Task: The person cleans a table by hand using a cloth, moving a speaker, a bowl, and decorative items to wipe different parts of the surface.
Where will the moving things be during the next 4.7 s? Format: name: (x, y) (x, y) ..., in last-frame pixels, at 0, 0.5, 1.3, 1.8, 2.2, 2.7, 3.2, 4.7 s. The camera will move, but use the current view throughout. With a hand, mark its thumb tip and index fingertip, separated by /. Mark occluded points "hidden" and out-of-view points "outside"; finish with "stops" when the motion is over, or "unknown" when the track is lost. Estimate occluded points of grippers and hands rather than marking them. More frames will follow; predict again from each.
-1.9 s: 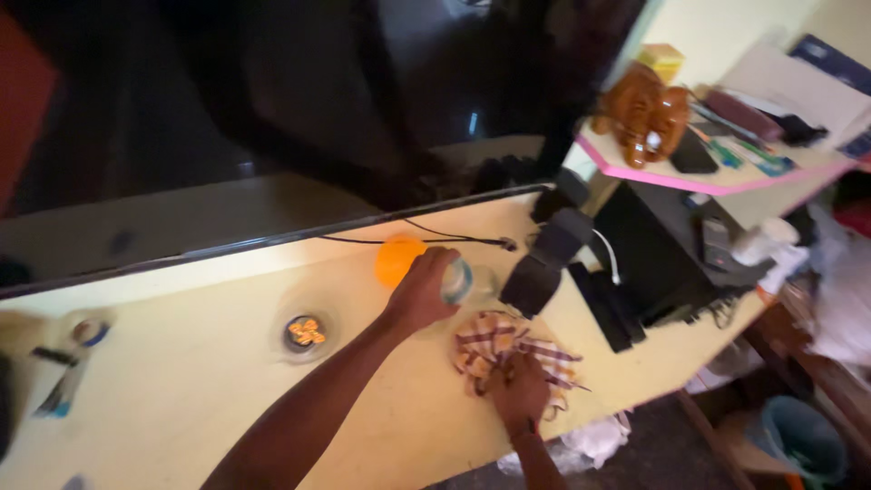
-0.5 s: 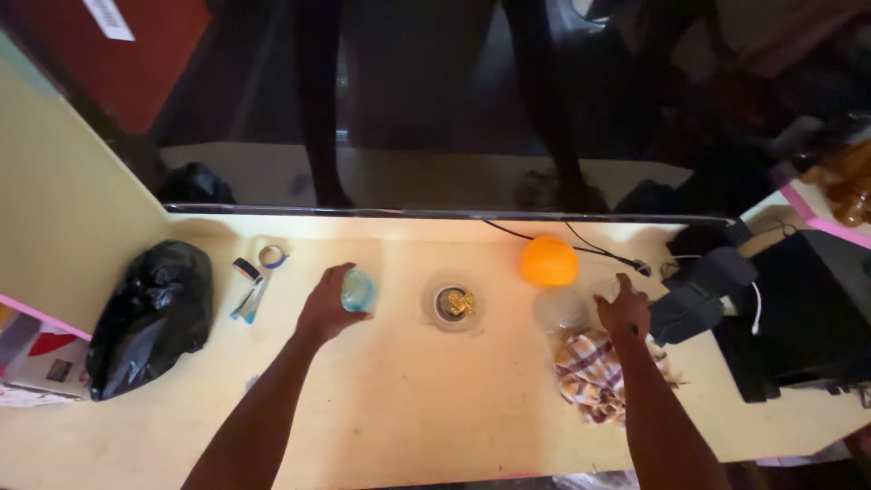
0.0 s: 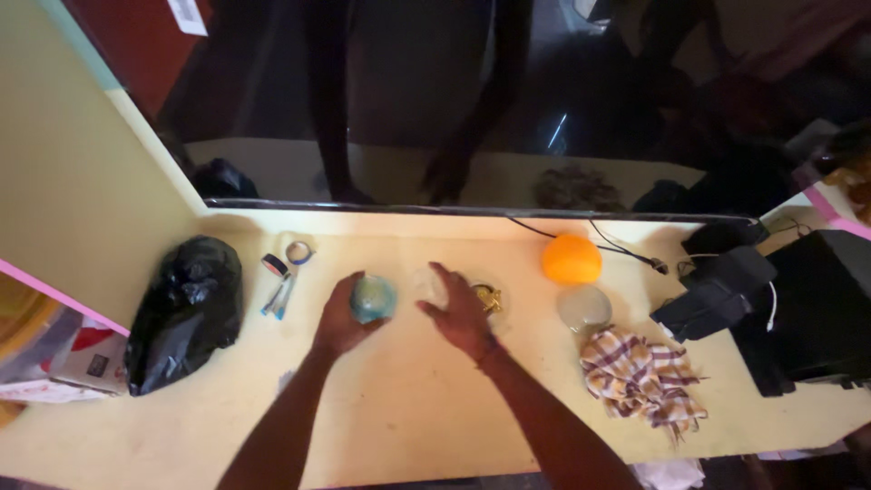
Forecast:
plaid cloth: (642, 378) (642, 378) (643, 370) (448, 377) (424, 385) (434, 367) (475, 356) (441, 362)
pale blue glass bowl: (372, 298) (361, 299) (326, 316) (289, 376) (287, 368) (285, 366) (288, 364) (318, 357)
teal glass bowl: (376, 302) (363, 303) (366, 292) (366, 292) (352, 291) (357, 264) stops
small clear glass bowl: (430, 287) (409, 268) stops
left hand: (386, 318)/(359, 272) (375, 318)/(343, 276) (354, 327)/(301, 301) (323, 388)/(260, 363) (321, 387)/(257, 353) (320, 386)/(250, 349) (311, 385)/(251, 350) (342, 384)/(288, 352)
right hand: (418, 304)/(434, 262) (396, 286)/(424, 239) (601, 375)/(609, 354) (400, 371)/(403, 348) (350, 311)/(351, 274) (373, 357)/(375, 318) (525, 357)/(520, 343) (404, 345)/(397, 328)

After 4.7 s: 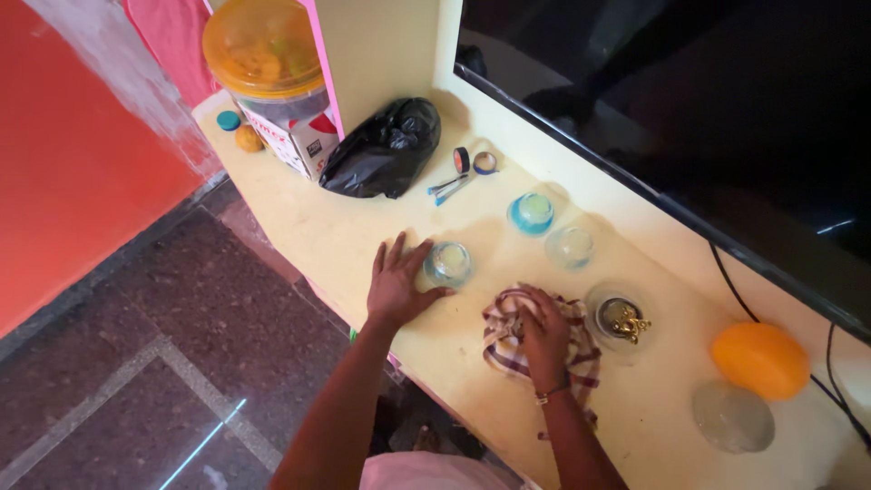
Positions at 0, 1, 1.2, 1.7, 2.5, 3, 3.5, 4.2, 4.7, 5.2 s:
plaid cloth: (542, 347) (504, 305) (502, 314) (502, 302) (534, 360) (534, 363) (514, 346) (514, 346) (514, 346) (534, 336)
left hand: (451, 298)/(430, 243) (425, 281)/(422, 251) (427, 286)/(425, 254) (434, 288)/(427, 243) (444, 289)/(430, 241) (287, 225)/(326, 197) (432, 285)/(422, 242) (429, 282)/(416, 242) (433, 285)/(416, 240) (433, 288)/(417, 238)
right hand: (521, 308)/(524, 290) (421, 260)/(419, 244) (420, 257)/(423, 244) (449, 240)/(437, 242) (473, 337)/(472, 302) (476, 327)/(478, 298) (562, 248)/(543, 217) (788, 389)/(785, 333) (525, 265)/(524, 249) (501, 258)/(502, 248)

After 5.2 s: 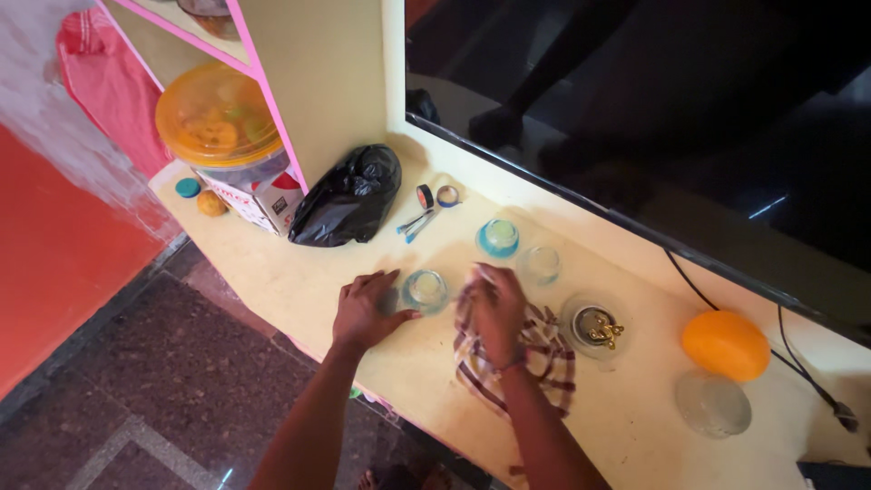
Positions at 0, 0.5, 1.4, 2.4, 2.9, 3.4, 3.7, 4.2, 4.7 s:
plaid cloth: (520, 354) (508, 338) (511, 347) (437, 332) (429, 346) (442, 368) (456, 382) (474, 347) (449, 334)
pale blue glass bowl: (425, 291) (399, 299) (413, 295) (392, 301) (395, 297) (410, 297) (406, 298) (412, 298) (415, 288)
left hand: (418, 319)/(396, 272) (411, 322)/(398, 276) (415, 320)/(402, 274) (399, 319)/(393, 279) (395, 320)/(395, 271) (397, 319)/(395, 273) (397, 321)/(392, 269) (405, 321)/(399, 270) (405, 307)/(404, 273)
right hand: (479, 280)/(478, 271) (408, 279)/(406, 276) (426, 300)/(446, 270) (389, 281)/(385, 268) (408, 274)/(419, 261) (391, 336)/(424, 310) (417, 354)/(423, 330) (552, 324)/(548, 310) (407, 321)/(399, 293)

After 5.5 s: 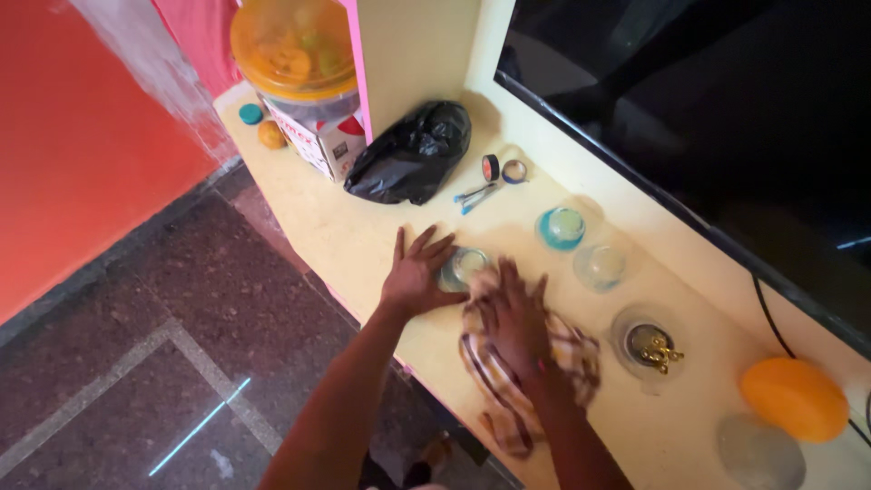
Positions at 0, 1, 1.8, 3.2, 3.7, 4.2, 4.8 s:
plaid cloth: (524, 361) (536, 358) (530, 351) (515, 336) (514, 344) (550, 368) (525, 333)
pale blue glass bowl: (465, 269) (467, 266) (453, 269) (449, 273) (458, 268) (464, 267) (444, 269)
right hand: (486, 302)/(489, 293) (526, 273)/(521, 264) (465, 309)/(476, 275) (451, 276)/(460, 244) (473, 272)/(480, 248) (496, 270)/(493, 257) (451, 255)/(454, 242)

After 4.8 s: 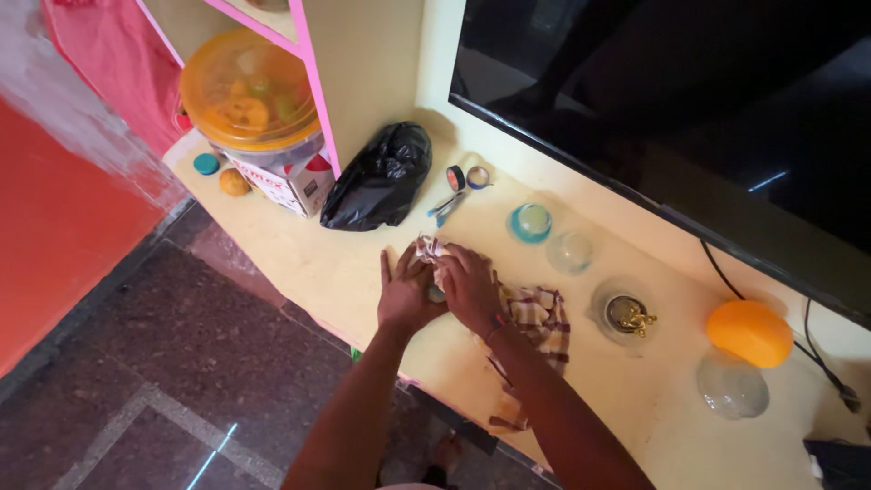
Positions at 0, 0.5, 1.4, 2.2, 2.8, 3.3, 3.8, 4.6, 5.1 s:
plaid cloth: (524, 329) (518, 331) (542, 342) (540, 355) (528, 348) (520, 347) (555, 389) (560, 393) (566, 392)
pale blue glass bowl: (435, 283) (438, 279) (444, 274) (449, 281) (441, 282) (435, 283) (450, 286) (481, 289) (489, 290)
left hand: (455, 298)/(440, 256) (450, 292)/(436, 255) (453, 302)/(437, 257) (453, 306)/(437, 262) (435, 289)/(431, 253) (441, 303)/(432, 263) (453, 314)/(433, 263) (480, 314)/(477, 266) (487, 316)/(484, 268)
right hand: (441, 270)/(440, 256) (440, 279)/(465, 250) (458, 261)/(455, 248) (460, 296)/(481, 271) (427, 291)/(426, 271) (456, 278)/(458, 255) (499, 325)/(505, 304) (527, 321)/(539, 302) (524, 322)/(540, 304)

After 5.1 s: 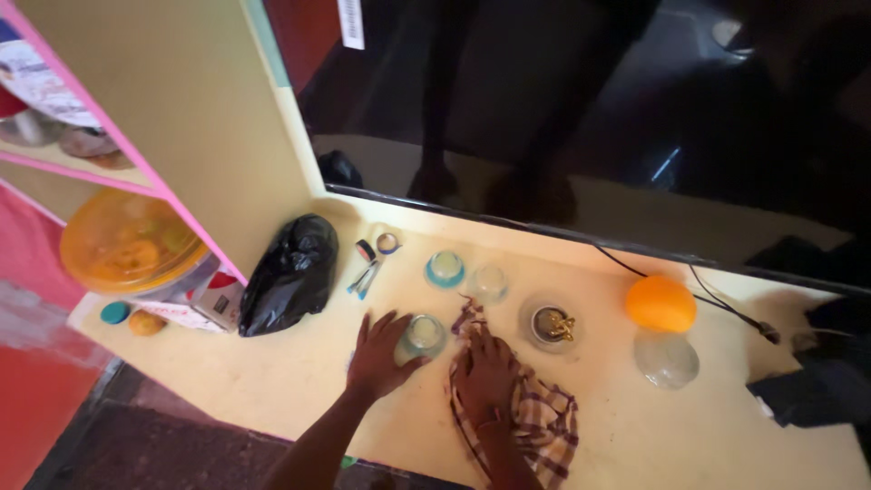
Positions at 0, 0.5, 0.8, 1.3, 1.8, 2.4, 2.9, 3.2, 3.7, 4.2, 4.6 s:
plaid cloth: (520, 406) (521, 418) (523, 414) (477, 385) (507, 416) (524, 423) (523, 422) (507, 420) (484, 416) (506, 427) (502, 415)
pale blue glass bowl: (422, 336) (418, 339) (416, 337) (399, 339) (408, 339) stops
left hand: (427, 361)/(411, 317) (421, 365)/(405, 314) (413, 361)/(407, 314) (404, 361)/(405, 319) (411, 364)/(403, 318) (208, 277)/(280, 234) (400, 354)/(387, 297) (412, 364)/(409, 316) stops
right hand: (465, 354)/(473, 332) (471, 356)/(479, 333) (492, 338)/(491, 339) (425, 313)/(426, 320) (444, 378)/(451, 365) (494, 366)/(494, 379) (488, 360)/(491, 360) (452, 356)/(458, 339) (446, 352)/(453, 329) (464, 343)/(451, 323) (446, 385)/(434, 371)

